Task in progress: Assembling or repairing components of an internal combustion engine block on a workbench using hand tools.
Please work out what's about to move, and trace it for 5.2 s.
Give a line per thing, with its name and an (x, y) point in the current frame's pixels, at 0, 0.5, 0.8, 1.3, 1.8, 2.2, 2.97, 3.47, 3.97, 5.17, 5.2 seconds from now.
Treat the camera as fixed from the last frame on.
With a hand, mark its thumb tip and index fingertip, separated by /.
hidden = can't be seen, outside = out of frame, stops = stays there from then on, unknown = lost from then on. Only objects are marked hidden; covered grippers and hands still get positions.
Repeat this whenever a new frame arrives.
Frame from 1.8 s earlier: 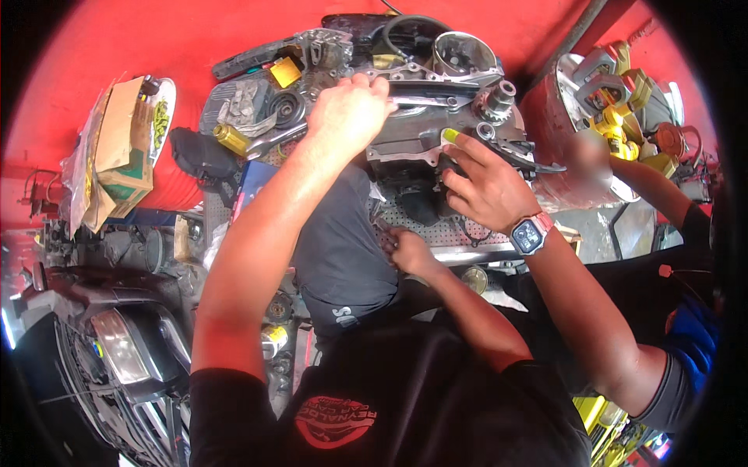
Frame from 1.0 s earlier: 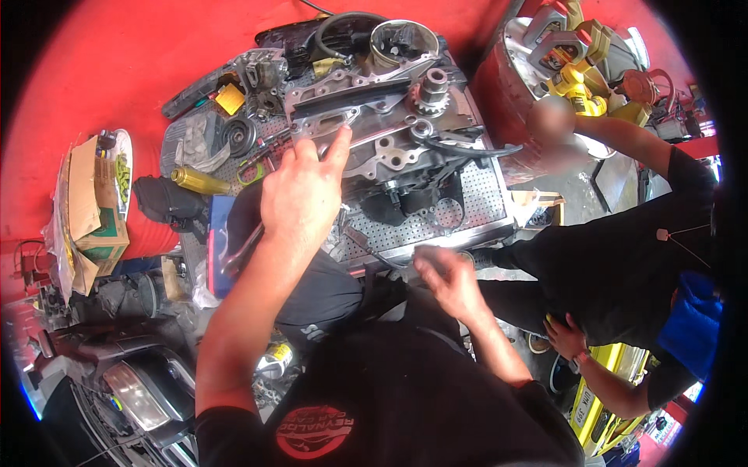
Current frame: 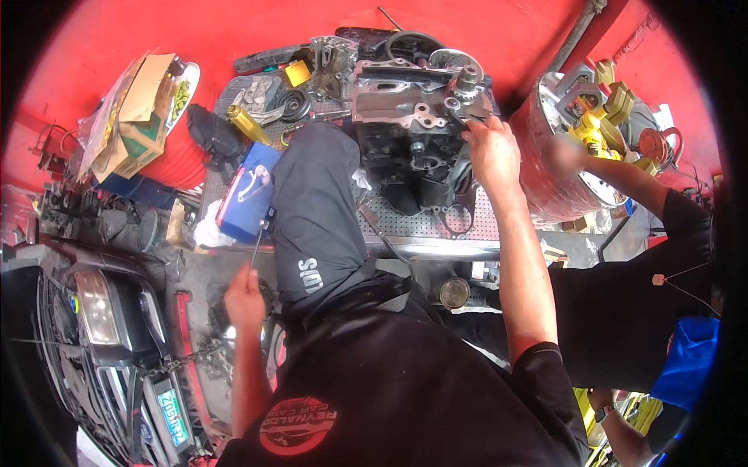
silver combination wrench: (257, 245) hidden hidden hidden (276, 338) (372, 250) (404, 246) (371, 208) hidden (446, 111) (443, 112)
left hand: (252, 273)/(247, 262) (261, 363)/(257, 362) (262, 368)/(261, 369) (251, 396)/(251, 398) (267, 359)/(267, 357) (355, 265)/(356, 244) (346, 207)/(344, 199) (340, 207)/(352, 181) (379, 109)/(421, 90) (413, 114)/(420, 105) (414, 115)/(418, 107)
right hand: (468, 137)/(469, 125) (432, 123)/(424, 109) (426, 117)/(425, 112) (435, 114)/(427, 106) (418, 147)/(411, 124) (364, 247)/(362, 250) (407, 235)/(396, 245) (365, 195)/(364, 202) (345, 182)/(350, 157) (355, 139)/(352, 121) (364, 140)/(360, 121)

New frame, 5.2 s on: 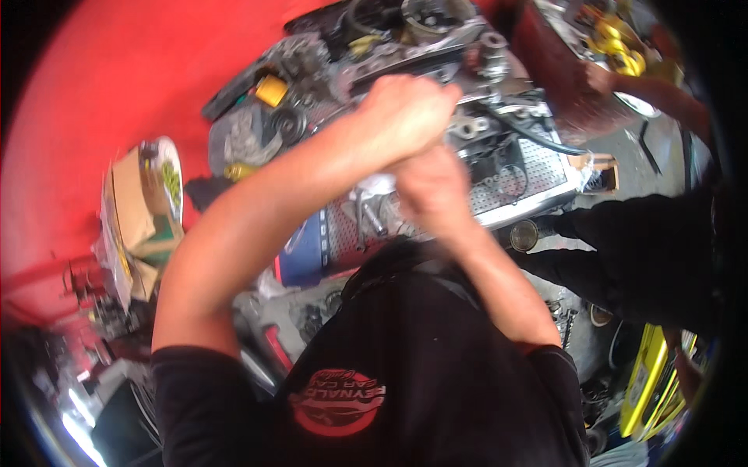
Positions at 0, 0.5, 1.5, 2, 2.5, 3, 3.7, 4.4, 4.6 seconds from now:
silver combination wrench: (470, 98) (446, 108) (429, 106) (435, 101) (442, 100) (436, 89) (435, 81) (438, 91) (443, 91)
silver combination wrench: (358, 219) (355, 225) (369, 169) (362, 150) (361, 142) (344, 140) (339, 124) (340, 127) (345, 124)
metal engine block: (456, 117) (456, 117) (456, 117) (456, 117) (438, 104) (432, 93) (432, 95) (444, 120) (444, 120)
left hand: (439, 116)/(437, 99) (347, 167)/(340, 169) (367, 230)/(353, 187) (343, 179)/(324, 186) (328, 176)/(316, 181) (313, 154)/(302, 163) (303, 140)/(294, 147) (314, 152)/(304, 159) (313, 152)/(304, 157)
right hand: (398, 179)/(384, 162) (480, 109)/(477, 89) (468, 121)/(450, 83) (469, 117)/(452, 79) (379, 175)/(375, 162) (393, 160)/(384, 150) (392, 158)/(377, 151) (519, 148)/(523, 134) (518, 157)/(519, 149)

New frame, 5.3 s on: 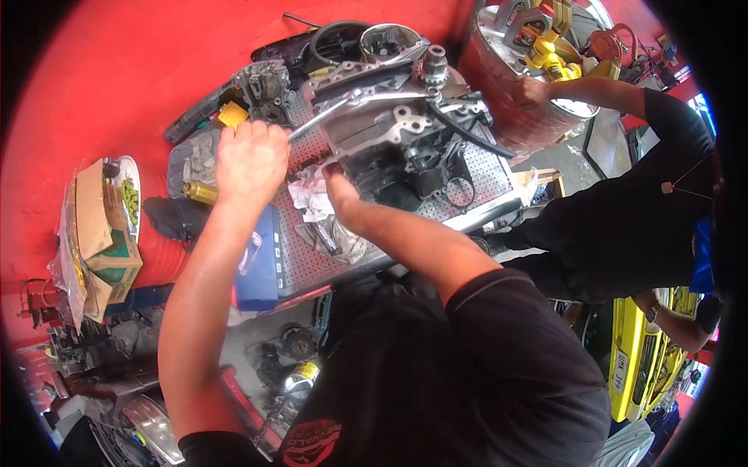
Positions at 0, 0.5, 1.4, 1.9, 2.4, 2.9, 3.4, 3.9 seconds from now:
silver combination wrench: (393, 96) (379, 89) (387, 91) (386, 89) (387, 85) (385, 87) (367, 95) hidden
silver combination wrench: (306, 126) (299, 121) (300, 124) (298, 120) (297, 114) (299, 117) (318, 142) hidden
metal engine block: (395, 123) (397, 125) (397, 125) (384, 112) (384, 109) (386, 112) (388, 121) (388, 121)
left hand: (282, 145)/(268, 143) (270, 143)/(263, 135) (274, 146)/(266, 139) (268, 136)/(260, 137) (265, 126)/(256, 130) (263, 131)/(256, 134) (304, 169)/(290, 178) (280, 245)/(277, 247)
right hand: (345, 194)/(333, 178) (345, 192)/(342, 186) (356, 202)/(348, 186) (351, 175)/(338, 164) (351, 176)/(339, 166) (355, 180)/(344, 172) (388, 113)/(391, 84) (384, 125)/(391, 117)

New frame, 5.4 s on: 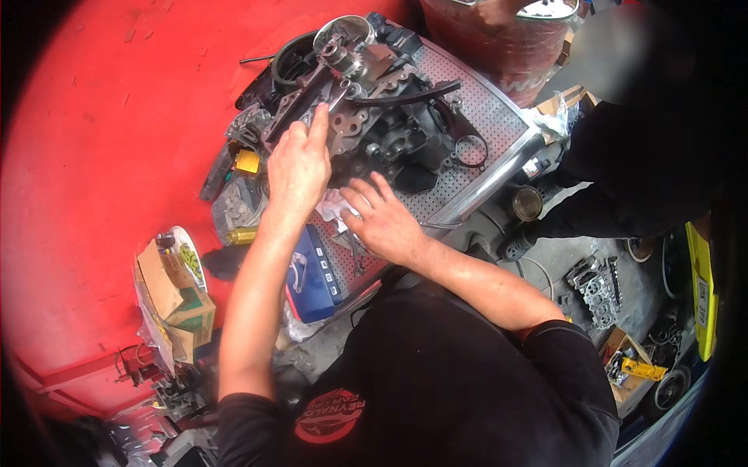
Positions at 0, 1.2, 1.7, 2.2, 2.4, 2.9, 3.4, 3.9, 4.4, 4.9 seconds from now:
silver combination wrench: (335, 103) (311, 101) (367, 167) (361, 166) (349, 172) (356, 194) (361, 209) (399, 126) (412, 116) (419, 108)
left hand: (315, 144)/(318, 107) (314, 123)/(309, 117) (368, 187)/(356, 164) (371, 169)/(365, 155) (371, 175)/(367, 159) (373, 206)/(369, 192) (370, 225)/(372, 212) (381, 110)/(398, 114) (387, 98)/(401, 100) (441, 197)/(443, 195)
right hand: (361, 228)/(348, 209) (370, 188)/(362, 169) (369, 140)/(360, 147) (358, 152)/(356, 139) (353, 177)/(345, 158) (416, 152)/(430, 144) (363, 188)/(356, 170) (389, 87)/(359, 80) (390, 82)/(359, 84) (397, 70)/(370, 76)

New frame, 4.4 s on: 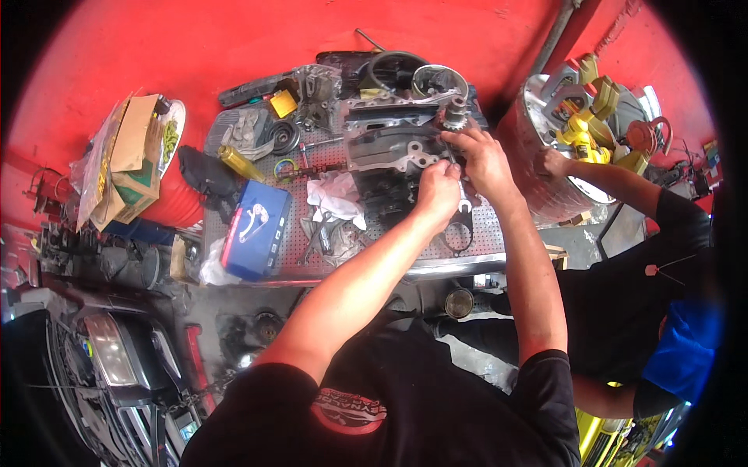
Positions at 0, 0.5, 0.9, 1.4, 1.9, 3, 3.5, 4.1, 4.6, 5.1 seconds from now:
silver combination wrench: (312, 242) (312, 242) (315, 242) (319, 243) (472, 253) (472, 258) (469, 256) (463, 259) (458, 259) (455, 260)
left hand: (456, 162)/(461, 171) (422, 253)/(422, 253) (319, 243)/(315, 243) (324, 245)/(330, 248) (452, 232)/(473, 250) (463, 250)/(481, 281) (464, 259)/(478, 290) (457, 257)/(469, 291) (450, 258)/(461, 294) (447, 260)/(456, 297)
right hand: (465, 154)/(445, 136) (478, 151)/(458, 138) (474, 156)/(464, 143) (470, 148)/(449, 136) (468, 146)/(445, 133) (487, 184)/(477, 161) (362, 224)/(352, 211) (442, 111)/(434, 109) (438, 107)/(431, 100) (446, 111)/(435, 104)

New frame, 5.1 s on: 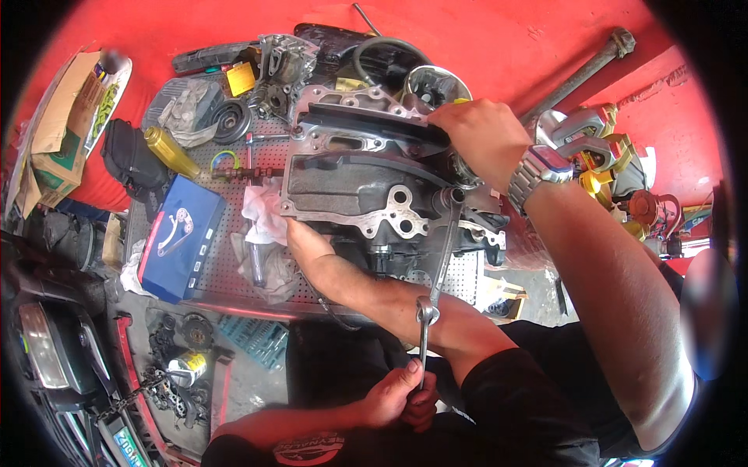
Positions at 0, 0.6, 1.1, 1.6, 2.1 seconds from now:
silver combination wrench: (444, 255) (442, 255) (449, 243) (461, 229) (367, 339)
silver combination wrench: (423, 360) (420, 359) (435, 355) (440, 297) (352, 346)
left hand: (412, 357)/(415, 401) (409, 357)/(412, 402) (427, 286)/(447, 302) (452, 309)/(445, 312) (336, 230)/(340, 180)
right hand: (456, 138)/(440, 123) (409, 157)/(396, 144) (344, 290)/(323, 284) (450, 247)/(441, 248) (357, 339)/(344, 329)

